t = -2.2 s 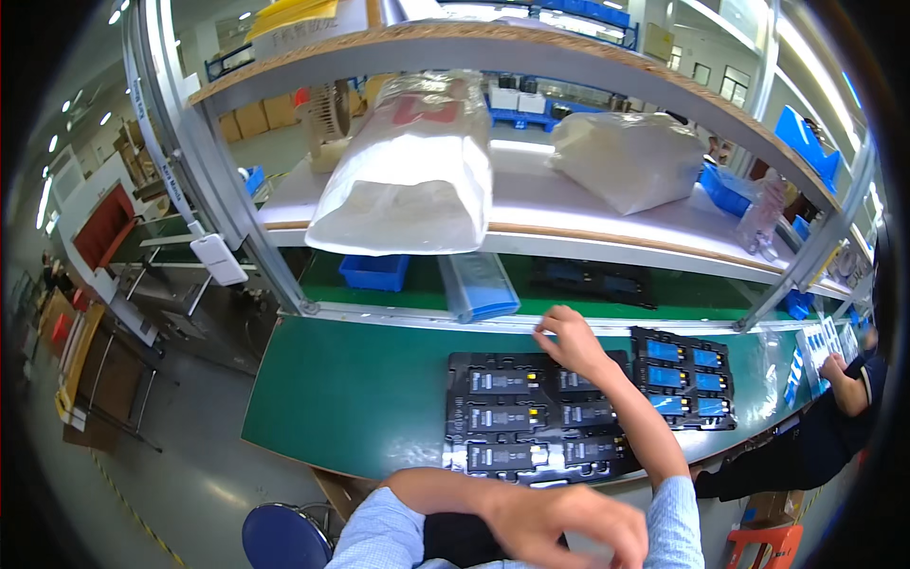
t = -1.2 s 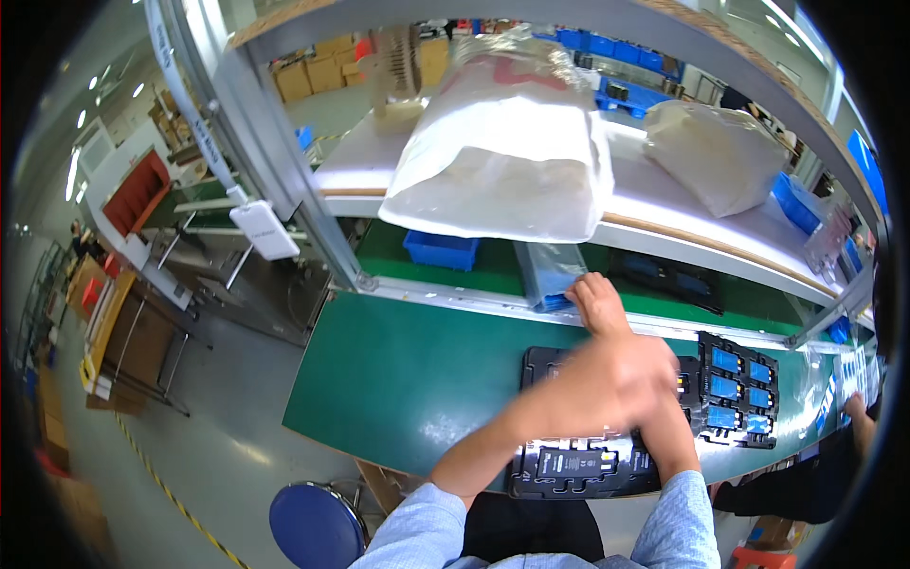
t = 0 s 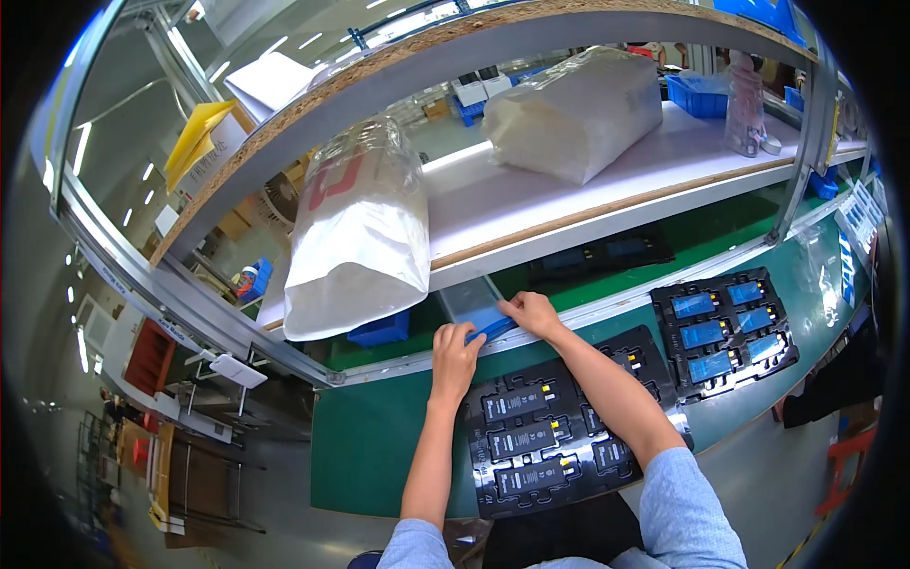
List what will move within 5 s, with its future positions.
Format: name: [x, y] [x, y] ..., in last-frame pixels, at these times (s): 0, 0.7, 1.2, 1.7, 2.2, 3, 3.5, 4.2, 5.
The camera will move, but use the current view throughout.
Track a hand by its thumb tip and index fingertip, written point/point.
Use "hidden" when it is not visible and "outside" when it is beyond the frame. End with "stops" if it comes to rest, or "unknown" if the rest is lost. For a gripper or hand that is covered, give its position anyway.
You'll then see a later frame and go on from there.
clear backing sheet with blue film strips: hidden hidden hidden hidden hidden [490, 330] [577, 269] [500, 338] [563, 299]
left hand: [476, 345]/[481, 334] [476, 346]/[477, 338] [474, 340]/[469, 334] [483, 328]/[464, 307] [484, 332]/[478, 309] [470, 347]/[477, 321] [474, 320]/[467, 309] [486, 330]/[481, 318] [439, 320]/[411, 317]
right hand: [504, 303]/[513, 311] [497, 305]/[504, 306] [497, 298]/[503, 299] [495, 316]/[496, 311] [503, 316]/[504, 311] [523, 325]/[529, 319] [647, 236]/[651, 242] [529, 340]/[535, 345] [582, 303]/[585, 313]

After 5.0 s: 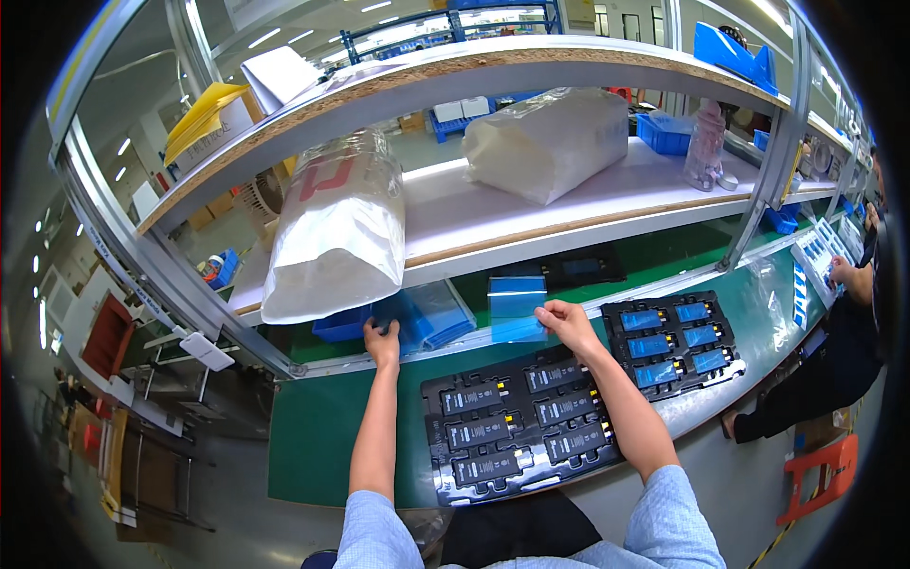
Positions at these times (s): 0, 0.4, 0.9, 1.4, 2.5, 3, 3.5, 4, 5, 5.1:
clear backing sheet with blue film strips: [518, 307] [508, 327] [498, 352] [462, 340] [511, 331] [470, 353] [473, 355] [479, 360] [381, 389] [393, 390]
blue protective film strip: hidden hidden hidden hidden hidden hidden hidden [481, 376] [470, 396] [474, 397]
left hand: [398, 323]/[371, 319] [426, 339]/[413, 317] [477, 373]/[471, 344] [459, 363]/[464, 368] [464, 383]/[452, 342] [469, 380]/[449, 348] [470, 379]/[470, 373] [472, 378]/[472, 381] [435, 419]/[436, 408] [443, 424]/[445, 412]
right hand: [536, 311]/[537, 321] [526, 326]/[529, 334] [516, 340]/[518, 351] [519, 336]/[511, 335] [522, 341]/[520, 342] [499, 376]/[492, 374] [501, 361]/[509, 349] [505, 370]/[506, 374] [490, 388]/[498, 397] [493, 390]/[500, 398]

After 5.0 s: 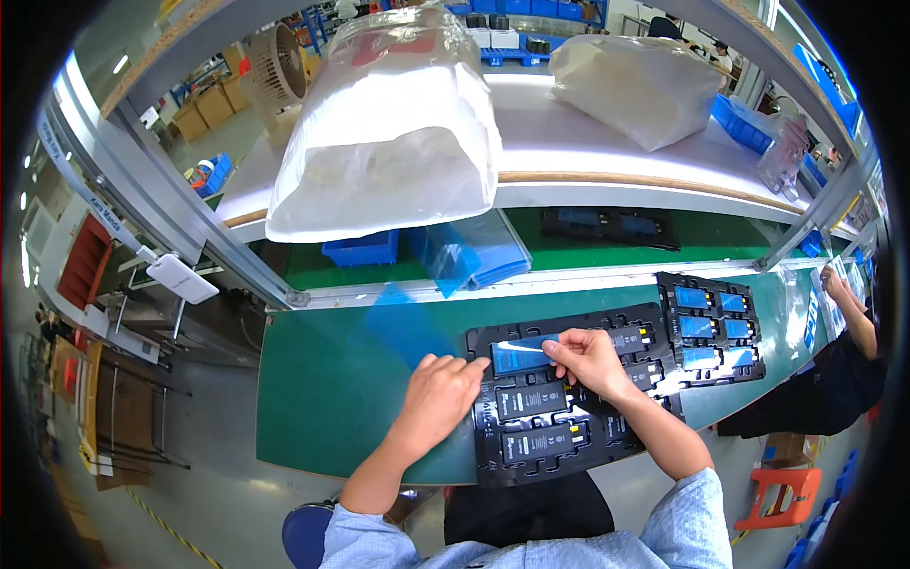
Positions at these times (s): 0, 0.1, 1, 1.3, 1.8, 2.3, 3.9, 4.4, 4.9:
clear backing sheet with blue film strips: [414, 334] [429, 336] [428, 330] [433, 329] [435, 328] [468, 354] hidden [416, 401] [416, 400]
blue protective film strip: hidden hidden hidden hidden hidden hidden [564, 356] [534, 399] [532, 402]
left hand: [479, 379]/[481, 365] [489, 384]/[491, 370] [486, 380]/[486, 370] [486, 388]/[496, 368] [483, 386]/[495, 367] [456, 376]/[470, 356] [444, 383]/[422, 394] [483, 425]/[490, 413] [485, 424]/[490, 415]
right hand: [546, 347]/[549, 358] [548, 349]/[550, 358] [546, 352]/[549, 362] [545, 352]/[551, 362] [540, 352]/[547, 356] [561, 340]/[563, 334] [594, 353]/[589, 362] [561, 392]/[562, 398] [559, 395]/[560, 399]

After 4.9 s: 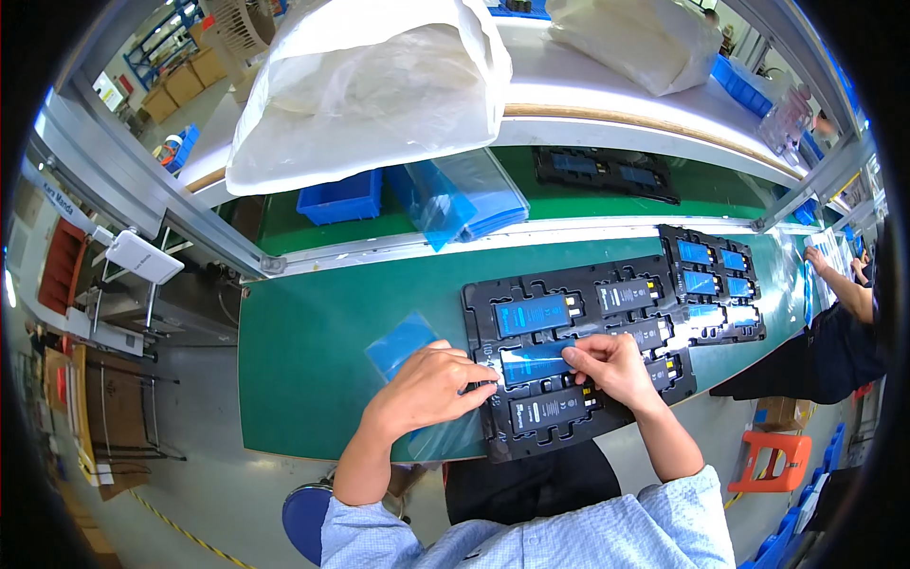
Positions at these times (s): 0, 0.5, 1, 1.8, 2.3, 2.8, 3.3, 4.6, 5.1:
clear backing sheet with blue film strips: [411, 368] [416, 364] [455, 398] [559, 484] [553, 483] [523, 482] [526, 478] [560, 464] [601, 458]
blue protective film strip: hidden hidden hidden hidden [559, 469] [549, 407] stops
left hand: [490, 390]/[494, 380] [496, 385]/[507, 376] [462, 394]/[490, 371] [543, 485]/[531, 453] [533, 472]/[513, 446] [505, 446]/[502, 429] [507, 444]/[503, 431] [548, 501]/[561, 477] [573, 497]/[577, 450]
right hand: [567, 354]/[566, 358] [562, 356]/[565, 359] [576, 362]/[593, 359] [592, 496]/[589, 479] [590, 461]/[585, 452] [573, 394]/[570, 391] [571, 392]/[570, 393] [579, 487]/[577, 481] [619, 484]/[621, 476]

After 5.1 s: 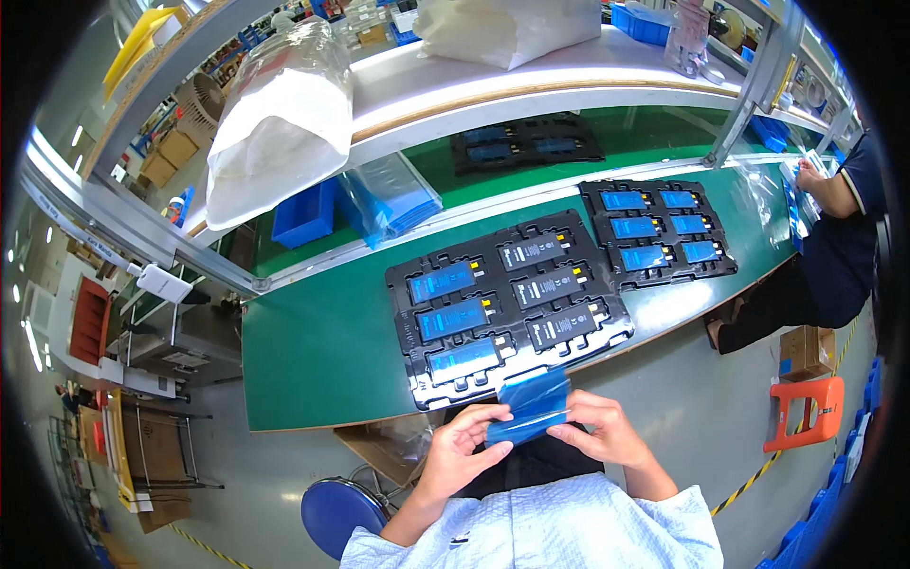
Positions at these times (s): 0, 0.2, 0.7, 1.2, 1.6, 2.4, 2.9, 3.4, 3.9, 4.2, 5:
clear backing sheet with blue film strips: [529, 407] [545, 402] [540, 421] [548, 422] [555, 433] [542, 435] [534, 436] [530, 441] [554, 392] [562, 407] [560, 411]
blue protective film strip: hidden hidden hidden [549, 408] [583, 349] [561, 328] stops
left hand: [508, 449]/[502, 400] [523, 445]/[516, 402] [528, 437]/[527, 418] [538, 423]/[528, 421] [530, 398]/[524, 396] unknown
right hand: [552, 433]/[555, 426] [560, 439]/[560, 431] [567, 434]/[568, 420] [572, 416]/[567, 409] [609, 346]/[605, 355] [583, 319]/[584, 327] [582, 320]/[584, 323] [576, 326]/[586, 322] [581, 415]/[574, 410] [588, 417]/[585, 406] [588, 401]/[584, 399]

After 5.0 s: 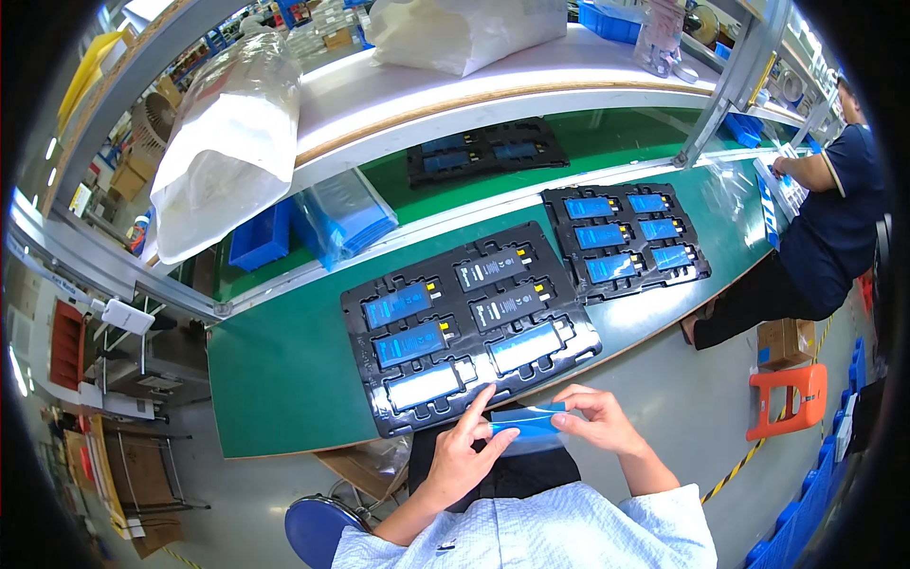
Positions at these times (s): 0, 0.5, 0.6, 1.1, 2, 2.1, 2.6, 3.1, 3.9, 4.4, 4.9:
clear backing sheet with blue film strips: [526, 432] [508, 438] [514, 434] [504, 426] [507, 429] [507, 430] [511, 430] [526, 442] [546, 473] [537, 468] [520, 465]
blue protective film strip: [526, 420] [528, 312] [516, 306] [509, 308] stops
left hand: [514, 436]/[489, 386] [482, 376]/[474, 355] [483, 360]/[474, 337] [482, 357]/[477, 334] [487, 366]/[485, 329] [487, 366]/[485, 330] [496, 405]/[496, 370] [529, 441]/[528, 417] [535, 481]/[552, 456] [525, 460]/[530, 445] [512, 447]/[516, 444]
right hand: [555, 421]/[551, 419] [553, 304]/[551, 312] [540, 294]/[539, 302] [529, 296]/[532, 302] [528, 300]/[533, 302] [525, 302]/[533, 299] [543, 388]/[540, 367] [545, 437]/[533, 432] [551, 467]/[543, 473] [544, 457]/[538, 459] [535, 449]/[529, 440]

